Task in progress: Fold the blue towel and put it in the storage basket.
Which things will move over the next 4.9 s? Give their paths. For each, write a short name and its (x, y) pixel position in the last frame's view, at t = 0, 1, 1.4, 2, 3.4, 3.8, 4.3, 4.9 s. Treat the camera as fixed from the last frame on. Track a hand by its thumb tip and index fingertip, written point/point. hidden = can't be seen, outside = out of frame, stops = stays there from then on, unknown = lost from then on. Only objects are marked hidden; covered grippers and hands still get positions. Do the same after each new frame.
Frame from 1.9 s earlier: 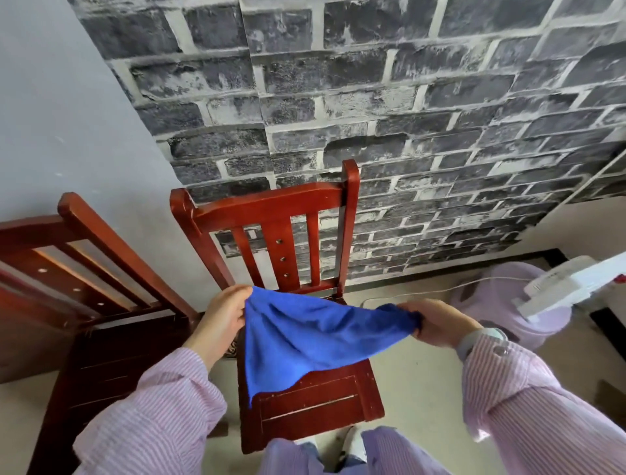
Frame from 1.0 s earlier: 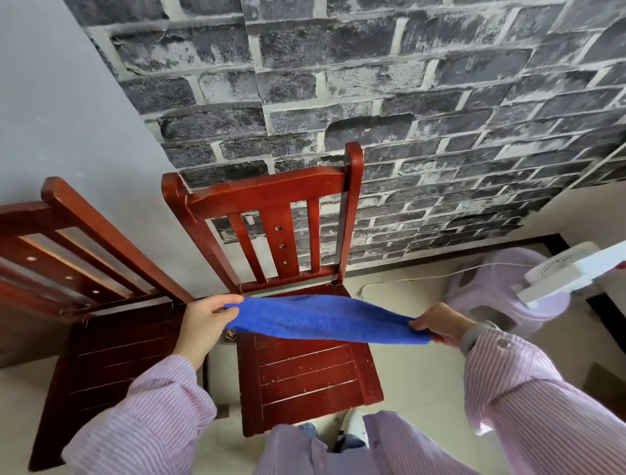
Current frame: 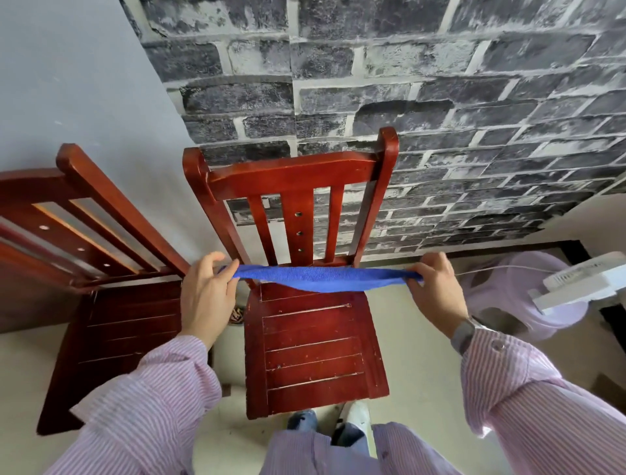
blue towel: (325, 279) (315, 345) (315, 346) (315, 338) (313, 349) (333, 353) (406, 326) (490, 387)
left hand: (231, 284)/(233, 267) (263, 361)/(263, 362) (279, 299)/(278, 287) (261, 298)/(263, 300) (267, 310)/(272, 311) (255, 318)/(261, 319) (259, 263)/(264, 259) (268, 235)/(290, 239)
right hand: (408, 280)/(408, 275) (369, 376)/(363, 374) (368, 305)/(365, 293) (370, 310)/(369, 311) (378, 316)/(374, 315) (424, 334)/(419, 329) (596, 291)/(588, 287) outside

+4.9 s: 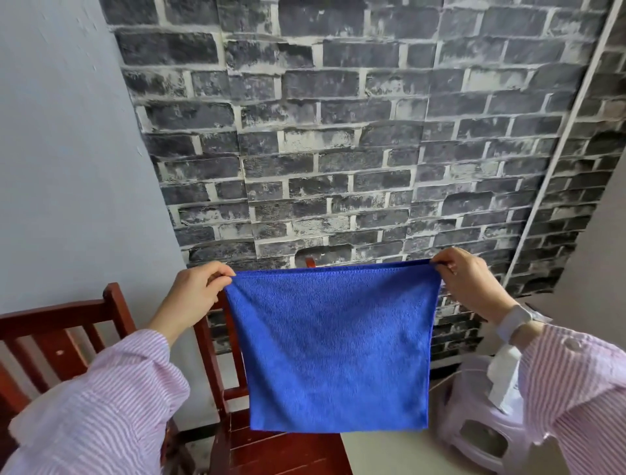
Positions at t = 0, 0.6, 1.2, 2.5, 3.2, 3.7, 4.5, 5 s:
blue towel: (336, 348) (311, 327) (269, 354) (278, 442) stops
left hand: (226, 278)/(234, 277) (204, 277)/(213, 271) (190, 325)/(197, 325) (222, 430)/(225, 429) (223, 430)/(224, 431) (224, 430)/(221, 430) outside outside/(263, 459)
right hand: (438, 263)/(431, 259) (414, 270)/(404, 265) (353, 315)/(348, 313) (330, 418)/(329, 418) (329, 408)/(331, 409) (320, 401)/(325, 392) (259, 465)/(251, 448) (332, 434)/(331, 432)

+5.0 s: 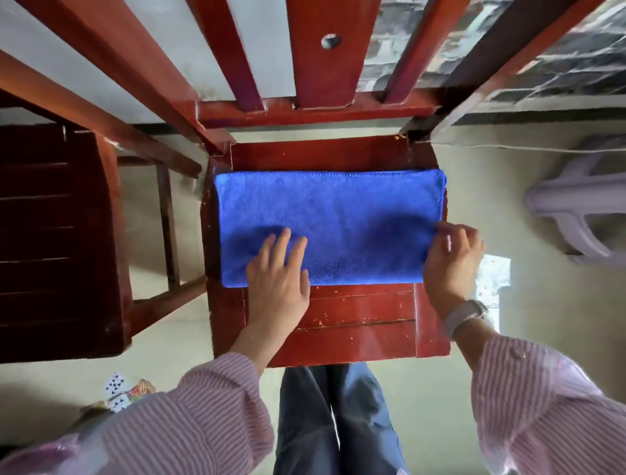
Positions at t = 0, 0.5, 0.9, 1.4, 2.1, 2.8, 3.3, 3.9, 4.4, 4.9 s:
blue towel: (330, 228) (326, 229) (328, 228) (291, 227) (277, 233) (269, 235) (268, 233) (265, 231) (273, 230) (279, 232)
left hand: (303, 273)/(299, 242) (323, 286)/(325, 247) (327, 280)/(329, 243) (284, 222)/(290, 235) (225, 230)/(230, 233) (219, 234)/(223, 217) (222, 246)/(214, 237) (237, 246)/(230, 213) (258, 236)/(243, 202) (252, 187)/(252, 173)
right hand: (440, 238)/(434, 227) (435, 235)/(434, 241) (433, 234)/(428, 244) (356, 235)/(341, 225) (290, 232)/(284, 210) (236, 175)/(234, 178) (223, 172)/(215, 168) (276, 216)/(256, 197) (286, 221)/(275, 189) (319, 260)/(333, 261)

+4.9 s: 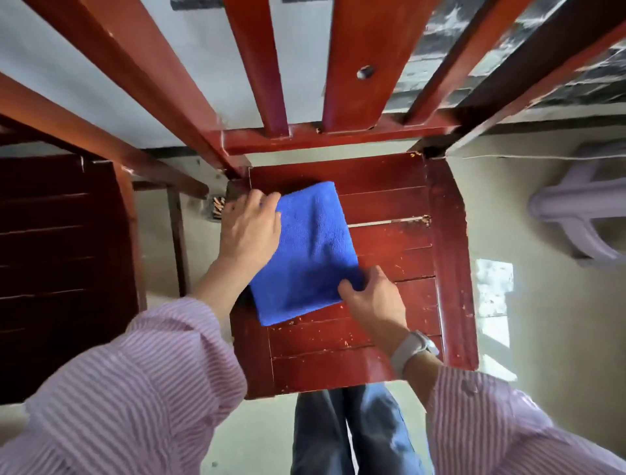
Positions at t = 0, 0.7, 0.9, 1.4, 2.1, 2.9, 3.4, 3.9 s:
blue towel: (301, 253) (343, 251) (363, 251) outside hidden hidden outside outside
left hand: (272, 209)/(271, 195) (300, 239)/(300, 236) (313, 240)/(310, 232) (546, 358)/(516, 294) unknown
right hand: (343, 280)/(356, 280) (388, 251)/(387, 255) (409, 255)/(413, 256) outside unknown

